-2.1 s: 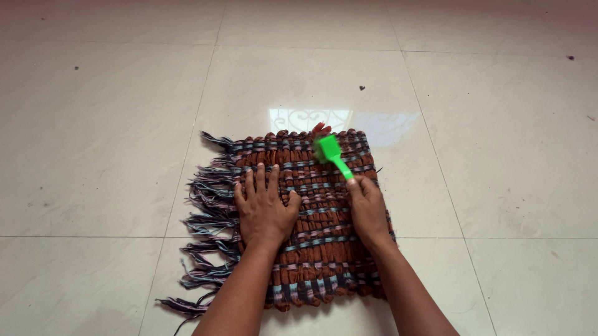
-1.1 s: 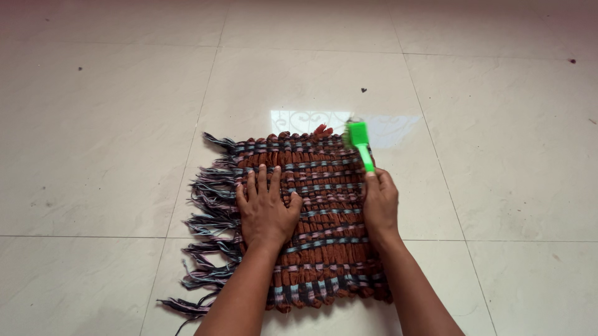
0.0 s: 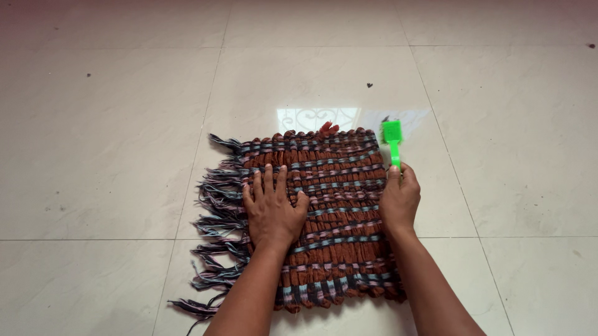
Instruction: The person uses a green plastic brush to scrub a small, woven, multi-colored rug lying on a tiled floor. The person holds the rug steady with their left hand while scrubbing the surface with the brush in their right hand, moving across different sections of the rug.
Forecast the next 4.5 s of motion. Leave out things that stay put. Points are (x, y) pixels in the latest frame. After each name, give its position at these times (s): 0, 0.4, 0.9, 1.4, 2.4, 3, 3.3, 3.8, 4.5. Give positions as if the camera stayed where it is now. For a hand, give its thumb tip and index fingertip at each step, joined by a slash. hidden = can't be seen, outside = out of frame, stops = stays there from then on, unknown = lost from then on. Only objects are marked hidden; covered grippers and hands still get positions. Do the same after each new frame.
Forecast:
green plastic brush: (393, 142) (347, 147) (367, 138) (393, 139) (366, 157) (352, 150) (388, 149) (364, 160) (371, 156)
left hand: (299, 193)/(280, 168) (300, 194)/(280, 168) (300, 194)/(281, 168) (300, 194)/(281, 167) (309, 206)/(307, 180) (318, 211)/(306, 181) stops
right hand: (393, 169)/(387, 168) (360, 175)/(352, 171) (376, 167)/(367, 162) (393, 167)/(388, 161) (372, 183)/(364, 183) (374, 172)/(364, 174) (413, 166)/(406, 171) (394, 179)/(385, 185) (397, 174)/(390, 179)

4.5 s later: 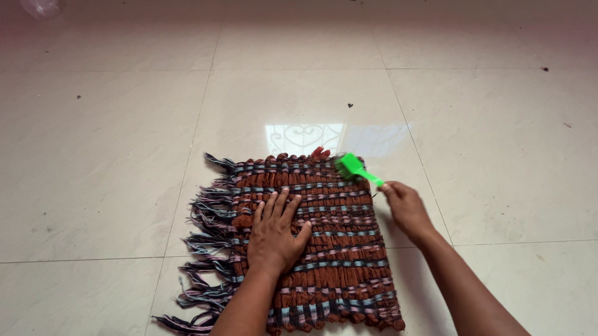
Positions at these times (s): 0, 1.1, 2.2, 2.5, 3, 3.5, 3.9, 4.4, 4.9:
green plastic brush: (359, 170) (343, 173) (368, 161) (349, 178) (339, 178) (368, 157) (365, 161) (342, 164) (326, 171)
right hand: (384, 187)/(377, 192) (373, 185)/(366, 192) (392, 171)/(396, 181) (377, 181)/(378, 190) (377, 180)/(372, 189) (400, 174)/(393, 179) (396, 175)/(394, 178) (371, 182)/(367, 183) (360, 184)/(357, 188)

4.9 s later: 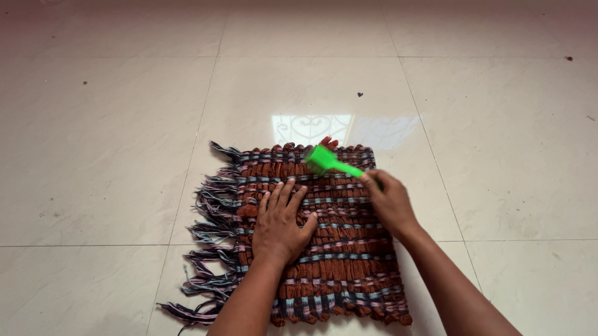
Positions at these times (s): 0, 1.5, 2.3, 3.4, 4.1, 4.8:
green plastic brush: (333, 163) (331, 172) (337, 165) (307, 168) (294, 172) (289, 167)
right hand: (367, 178)/(363, 182) (362, 183)/(360, 188) (367, 179)/(364, 185) (337, 175)/(335, 183) (327, 178)/(325, 185) (320, 173)/(319, 182)

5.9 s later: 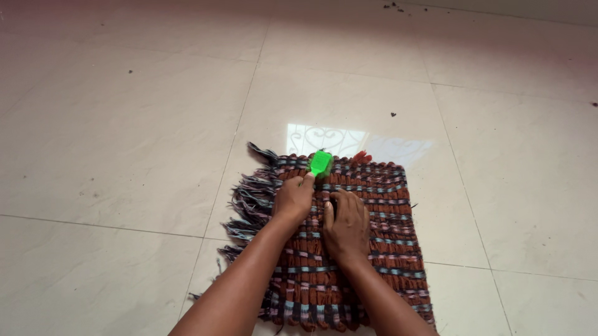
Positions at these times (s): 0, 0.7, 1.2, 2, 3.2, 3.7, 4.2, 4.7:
green plastic brush: (317, 169) (289, 173) (238, 170) (231, 167) (241, 189) (268, 190) (248, 177) (231, 192)
left hand: (309, 174)/(311, 194) (276, 182)/(269, 203) (234, 178)/(229, 189) (228, 178)/(224, 193) (236, 199)/(230, 213) (262, 197)/(256, 217) (239, 189)/(236, 210) (225, 199)/(215, 213)
right hand: (328, 205)/(336, 197) (328, 204)/(337, 195) (329, 205)/(337, 197) (330, 204)/(340, 188) (336, 204)/(347, 188) stops

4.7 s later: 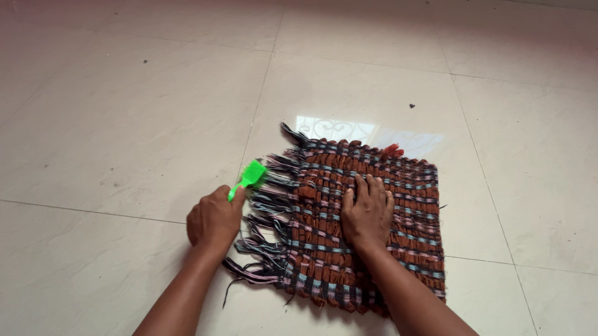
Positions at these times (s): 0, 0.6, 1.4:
green plastic brush: (247, 179) (276, 178) (347, 181)
woven multi-colored fringed rug: (364, 228) (364, 228) (349, 232)
left hand: (241, 186)/(231, 200) (269, 186)/(263, 203) (348, 197)/(339, 213)
right hand: (349, 191)/(361, 176) (349, 192)/(361, 175) (411, 222)/(433, 212)

